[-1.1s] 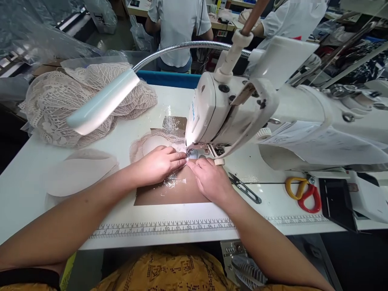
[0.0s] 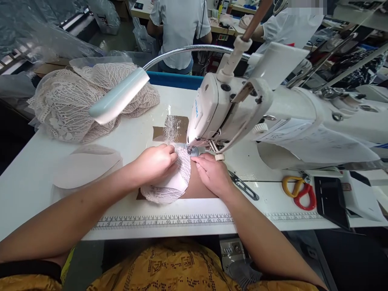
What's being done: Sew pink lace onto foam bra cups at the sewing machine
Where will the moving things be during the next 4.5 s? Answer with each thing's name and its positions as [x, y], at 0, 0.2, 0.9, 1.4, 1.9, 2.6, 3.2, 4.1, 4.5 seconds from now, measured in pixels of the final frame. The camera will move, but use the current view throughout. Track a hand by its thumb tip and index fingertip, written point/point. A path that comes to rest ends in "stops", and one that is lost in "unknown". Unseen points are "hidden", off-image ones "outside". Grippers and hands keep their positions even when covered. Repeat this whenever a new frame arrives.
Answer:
foam bra cup with pink lace: [168, 176] [168, 177] [167, 174] [167, 165] [167, 158] [166, 151] [165, 149] [163, 148] [162, 150]
left hand: [179, 163]/[170, 163] [180, 168]/[172, 170] [178, 167]/[188, 160] [177, 161]/[189, 158] [180, 161]/[188, 158] [183, 159]/[189, 155] [183, 169]/[187, 163] [184, 168]/[189, 160] [184, 166]/[187, 156]

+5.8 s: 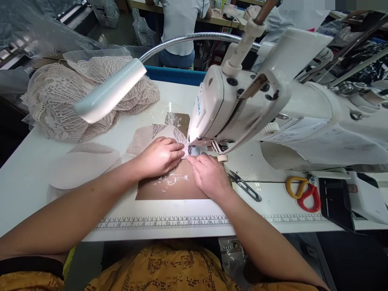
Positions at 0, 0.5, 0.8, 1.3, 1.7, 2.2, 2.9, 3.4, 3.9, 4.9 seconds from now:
foam bra cup with pink lace: [156, 144] [151, 138] [143, 134] stops
foam bra cup with pink lace: [84, 168] [84, 168] [84, 168] [82, 179] [114, 198] [173, 196] [171, 190] stops
left hand: [181, 159]/[185, 155] [175, 149]/[180, 141] [168, 142]/[174, 135] [87, 153]/[79, 138] [92, 196]/[89, 190] [173, 178]/[179, 161] [180, 158]/[183, 156] [177, 147]/[177, 152] [184, 171]/[187, 161] [191, 163]/[184, 159]
right hand: [197, 165]/[188, 157] [195, 165]/[188, 159] [195, 165]/[187, 160] [195, 166]/[187, 159] [195, 167]/[187, 160] [195, 171]/[192, 175] [189, 172]/[186, 164] [191, 170]/[188, 163] [193, 169]/[189, 161] [193, 169]/[189, 168]

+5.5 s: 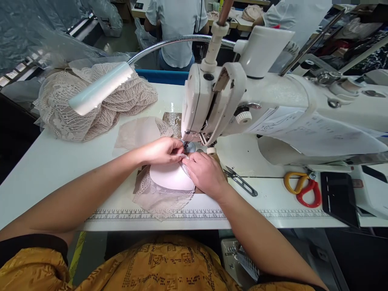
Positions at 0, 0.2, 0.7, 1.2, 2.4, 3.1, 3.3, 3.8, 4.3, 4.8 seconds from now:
foam bra cup with pink lace: [166, 183] [166, 183] [165, 180] [165, 180] [167, 179] [163, 169] [163, 170] [162, 170] [162, 165] [162, 165]
right hand: [188, 165]/[184, 164] [188, 165]/[184, 164] [188, 165]/[184, 164] [188, 164]/[185, 165] [189, 164]/[185, 159] [196, 161]/[186, 157] [198, 161]/[187, 157] [194, 163]/[183, 162] stops

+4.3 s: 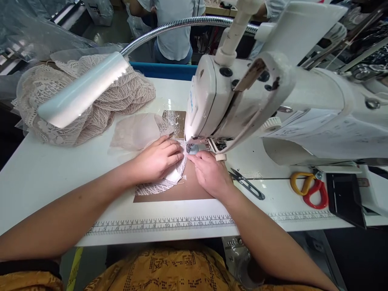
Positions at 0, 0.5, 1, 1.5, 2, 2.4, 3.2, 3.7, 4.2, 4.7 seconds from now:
foam bra cup with pink lace: [163, 168] [163, 168] [165, 168] [164, 163] [166, 158] [166, 154] [168, 155] [164, 156] stops
stack of lace-covered bra cups: [56, 106] [56, 106] [56, 106] [56, 106] [56, 106] [56, 106] [56, 106] [58, 117] [64, 113] [61, 115]
left hand: [176, 162]/[184, 156] [176, 165]/[187, 160] [177, 165]/[188, 156] [178, 164]/[190, 157] [178, 160]/[185, 150] [177, 175]/[182, 154] [172, 163]/[171, 164] [98, 123]/[68, 89] [58, 96]/[58, 74] [75, 92]/[78, 84]
right hand: [199, 164]/[187, 158] [198, 165]/[186, 160] [198, 164]/[188, 160] [199, 164]/[188, 163] [196, 163]/[185, 156] [198, 164]/[187, 159] [195, 168]/[183, 167] stops

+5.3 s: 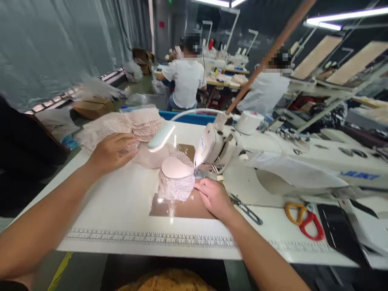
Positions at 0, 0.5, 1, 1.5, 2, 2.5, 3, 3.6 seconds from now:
stack of lace-covered bra cups: [106, 135] [115, 135] stops
left hand: [137, 150]/[141, 144] [190, 190]/[194, 186] [189, 191]/[197, 183] [191, 191]/[196, 181] [189, 192]/[195, 181] [187, 192]/[195, 184] [186, 193]/[194, 192] [187, 193]/[193, 193]

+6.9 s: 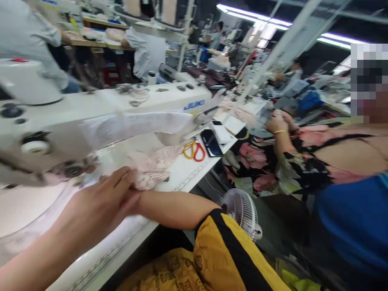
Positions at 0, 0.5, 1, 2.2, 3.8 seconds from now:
foam bra cup with pink lace: [30, 212] [28, 213] [26, 214] [8, 212] [20, 228]
loose pink lace piece: [153, 166] [153, 160] [154, 154] stops

